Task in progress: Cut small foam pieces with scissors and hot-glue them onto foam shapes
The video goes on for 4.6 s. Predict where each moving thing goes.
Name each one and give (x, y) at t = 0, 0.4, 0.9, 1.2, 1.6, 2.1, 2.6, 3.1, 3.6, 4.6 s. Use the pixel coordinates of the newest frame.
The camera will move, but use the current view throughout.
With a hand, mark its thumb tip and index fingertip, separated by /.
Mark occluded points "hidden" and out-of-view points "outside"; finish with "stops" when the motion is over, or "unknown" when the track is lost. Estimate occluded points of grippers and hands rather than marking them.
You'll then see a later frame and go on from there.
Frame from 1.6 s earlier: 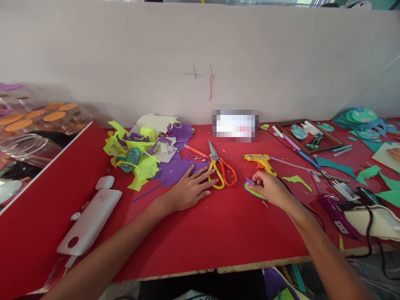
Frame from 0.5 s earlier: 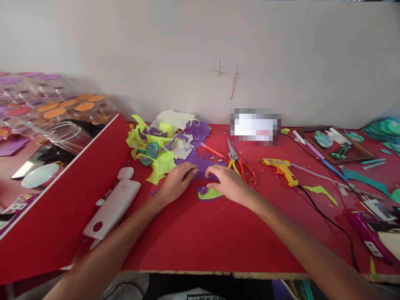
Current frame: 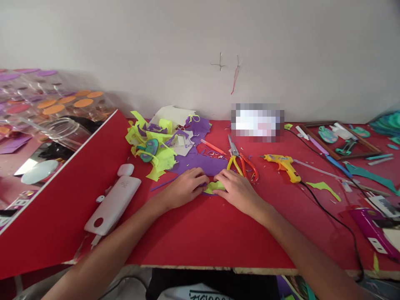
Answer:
yellow hot glue gun: (284, 163) (284, 163) (284, 163) (284, 163) (283, 160) (280, 152) (251, 163) (246, 169) (240, 172) (233, 177)
neon yellow foam sole shape: (214, 187) (209, 188) (211, 190) (212, 177) (203, 166) (193, 163) (189, 164) stops
purple foam sole shape: (212, 194) (209, 194) (211, 196) (212, 189) (212, 189) (212, 189) (213, 189) (218, 187) stops
small purple foam scrap: (191, 182) (181, 179) hidden hidden hidden hidden hidden hidden hidden hidden
left hand: (205, 185)/(208, 187) (185, 181)/(185, 186) (211, 184)/(212, 178) (204, 177)/(207, 180) (196, 167)/(197, 170) (187, 164)/(188, 167) (202, 186)/(205, 180) (207, 190)/(213, 182) (207, 191)/(212, 182) (211, 194)/(207, 185)
right hand: (214, 190)/(216, 184) (216, 190)/(215, 185) (217, 185)/(217, 186) (246, 165)/(253, 167) (275, 165)/(291, 168) (271, 161)/(280, 162) (245, 173)/(255, 175) (234, 179)/(247, 179) (238, 177)/(244, 178) (239, 182)/(238, 174)

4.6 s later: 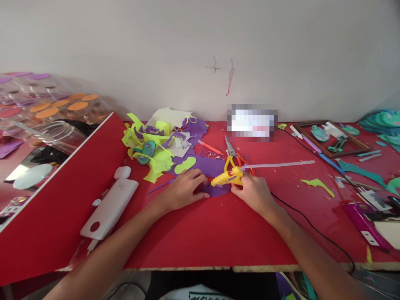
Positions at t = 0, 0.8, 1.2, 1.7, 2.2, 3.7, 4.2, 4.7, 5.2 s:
yellow hot glue gun: (230, 177) (235, 177) (240, 175) (242, 176) (240, 175) (242, 177) (231, 181) (229, 182) (234, 181)
right hand: (236, 182)/(235, 174) (245, 183)/(245, 185) (251, 182)/(251, 186) (255, 182)/(258, 187) (239, 180)/(247, 182) (254, 182)/(256, 187) (232, 185)/(236, 180) (237, 186)/(237, 184) (244, 185)/(241, 184)

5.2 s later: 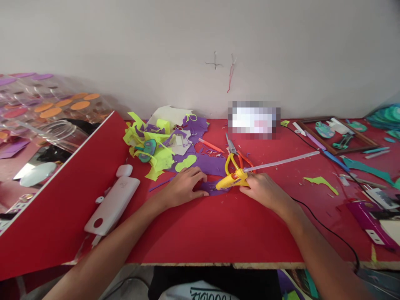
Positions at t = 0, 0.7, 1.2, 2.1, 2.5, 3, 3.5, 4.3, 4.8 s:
yellow hot glue gun: (234, 179) (243, 176) (249, 171) (232, 177) (234, 178) (238, 176) (241, 174) (241, 177) (243, 173)
right hand: (245, 183)/(242, 181) (253, 182)/(254, 185) (257, 179)/(263, 183) (243, 181)/(239, 179) (245, 182)/(241, 179) (249, 181)/(246, 182) (245, 179)/(247, 174) (251, 182)/(249, 182) (255, 179)/(253, 181)

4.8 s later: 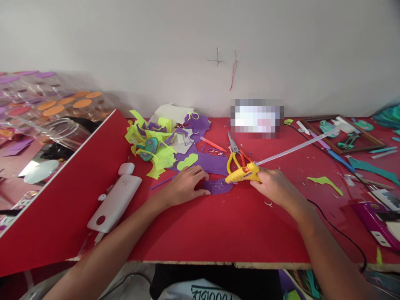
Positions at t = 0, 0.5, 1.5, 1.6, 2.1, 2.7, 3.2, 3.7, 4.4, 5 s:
yellow hot glue gun: (245, 172) (248, 173) (246, 172) (246, 172) (232, 177) (234, 179) (238, 175) (244, 168) (256, 164) (260, 165)
left hand: (209, 191)/(206, 182) (209, 191)/(206, 182) (210, 192)/(206, 182) (210, 192)/(206, 182) (210, 191)/(206, 182) (209, 192)/(207, 181) (208, 192)/(206, 182) (192, 165)/(194, 165) (181, 162)/(178, 163) (183, 163)/(178, 164)
right hand: (258, 178)/(256, 180) (255, 180)/(264, 184) (245, 178)/(252, 179) (244, 178)/(250, 178) (243, 181)/(239, 179) (244, 182)/(241, 181) (234, 182)/(242, 175) (242, 173)/(249, 176) (262, 160)/(270, 176) (269, 156)/(273, 169)

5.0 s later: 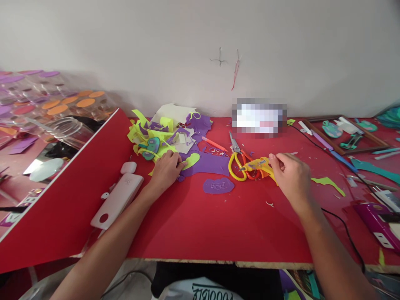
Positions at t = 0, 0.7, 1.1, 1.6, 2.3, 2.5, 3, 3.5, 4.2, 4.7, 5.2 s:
neon yellow foam sole shape: (190, 162) (211, 173) (218, 186) stops
left hand: (185, 162)/(180, 163) (203, 171)/(202, 173) (214, 183)/(211, 183) (213, 185)/(211, 180) (214, 195)/(214, 191) (213, 197)/(213, 191) (214, 197)/(213, 191) (216, 199)/(218, 191) (205, 180)/(207, 181) (207, 182)/(208, 183) (208, 184)/(209, 184)
right hand: (271, 156)/(275, 169) (246, 172)/(243, 170) (232, 185)/(225, 186) (231, 183)/(227, 188) (223, 197)/(219, 193) (223, 198)/(218, 193) (225, 196)/(220, 192) (229, 194)/(222, 193) (239, 180)/(239, 184) (239, 179)/(240, 184) (237, 181)/(235, 184)

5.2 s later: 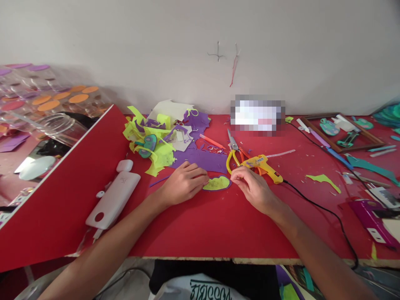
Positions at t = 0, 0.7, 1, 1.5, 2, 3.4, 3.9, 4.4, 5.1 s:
yellow hot glue gun: (260, 163) (260, 163) (260, 163) (260, 163) (260, 163) (258, 164) (254, 158) (229, 166) (229, 167)
left hand: (205, 182)/(206, 182) (208, 192)/(211, 190) (209, 192)/(211, 190) (209, 193)/(215, 188) (191, 162)/(196, 163) (178, 169)/(178, 169) (184, 167)/(184, 170) (191, 162)/(197, 163) (194, 165)/(196, 167)
right hand: (235, 179)/(233, 182) (233, 180)/(230, 184) (231, 187)/(219, 189) (228, 192)/(216, 190) (234, 181)/(231, 186) (258, 170)/(265, 167) (246, 167)/(262, 167) (233, 173)/(239, 171) (235, 173)/(238, 172)

